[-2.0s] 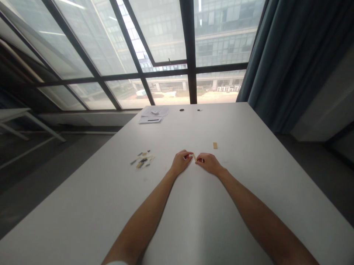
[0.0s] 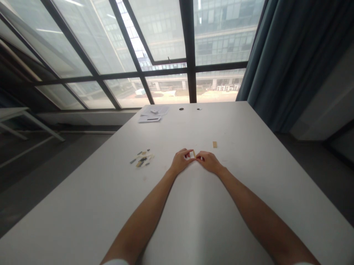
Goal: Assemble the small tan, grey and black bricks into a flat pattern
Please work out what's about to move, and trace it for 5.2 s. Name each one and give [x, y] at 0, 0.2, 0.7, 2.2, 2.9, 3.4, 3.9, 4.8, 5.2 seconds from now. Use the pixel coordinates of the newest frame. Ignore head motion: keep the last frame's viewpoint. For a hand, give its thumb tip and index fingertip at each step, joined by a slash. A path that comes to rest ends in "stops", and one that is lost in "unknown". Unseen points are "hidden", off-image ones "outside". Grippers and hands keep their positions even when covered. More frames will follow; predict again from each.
right hand: [197, 159]/[196, 160] [197, 159]/[196, 160] [199, 158]/[196, 160] [199, 157]/[196, 158] [197, 159]/[194, 150] stops

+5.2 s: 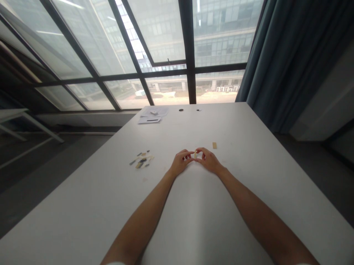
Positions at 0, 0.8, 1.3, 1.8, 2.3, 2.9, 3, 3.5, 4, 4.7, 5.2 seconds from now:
thin tan brick: [195, 155] [196, 154] [201, 148] [225, 131] [224, 141] [220, 144] [220, 144] stops
left hand: [194, 159]/[195, 154] [194, 158]/[194, 155] [191, 154]/[194, 155] [191, 153]/[194, 156] [191, 153]/[194, 157] [191, 154]/[194, 159] [191, 154]/[194, 159] [191, 154]/[194, 159] [188, 152]/[193, 158] stops
right hand: [195, 159]/[196, 152] [195, 159]/[197, 152] [201, 151]/[203, 144] [224, 134]/[228, 129] [224, 142]/[226, 138] [221, 146]/[222, 141] [220, 146]/[221, 142] [219, 148]/[219, 144] stops

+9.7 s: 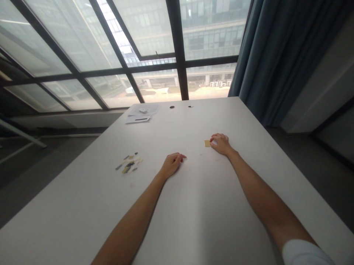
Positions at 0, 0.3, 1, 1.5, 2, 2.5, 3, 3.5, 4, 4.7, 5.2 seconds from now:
left hand: [182, 154]/[186, 159] [182, 154]/[186, 159] [181, 153]/[184, 159] [183, 156]/[180, 164] [182, 155]/[182, 164] [175, 151]/[178, 159] [176, 151]/[179, 158] [176, 151]/[179, 158] [176, 151]/[179, 158] [178, 151]/[182, 158] [175, 147]/[180, 153]
right hand: [211, 143]/[211, 142] [211, 143]/[211, 142] [198, 142]/[198, 145] [184, 159]/[186, 164] [184, 159]/[186, 164] [184, 160]/[186, 164] [184, 160]/[186, 164] [184, 160]/[186, 164] [184, 160]/[186, 164] [186, 160]/[189, 165] [187, 160]/[189, 165]

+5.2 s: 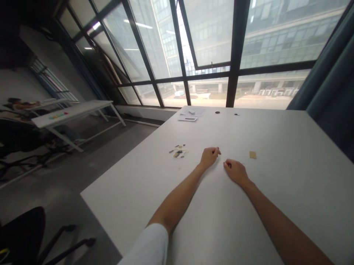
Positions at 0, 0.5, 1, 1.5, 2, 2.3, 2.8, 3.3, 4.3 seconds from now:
small tan brick: hidden hidden hidden hidden [176, 146] [205, 154] [220, 159] stops
left hand: [218, 147]/[220, 154] [181, 137]/[181, 135] [175, 148]/[173, 146] [175, 149]/[173, 149] [178, 144]/[176, 145] [203, 152]/[203, 152] [217, 161]/[217, 160] stops
right hand: [225, 162]/[226, 168] [224, 162]/[226, 168] [224, 162]/[226, 167] [225, 162]/[226, 168] [224, 162]/[226, 167] [225, 161]/[225, 165] [224, 163]/[222, 157] [223, 163]/[221, 162] [222, 162]/[221, 162]

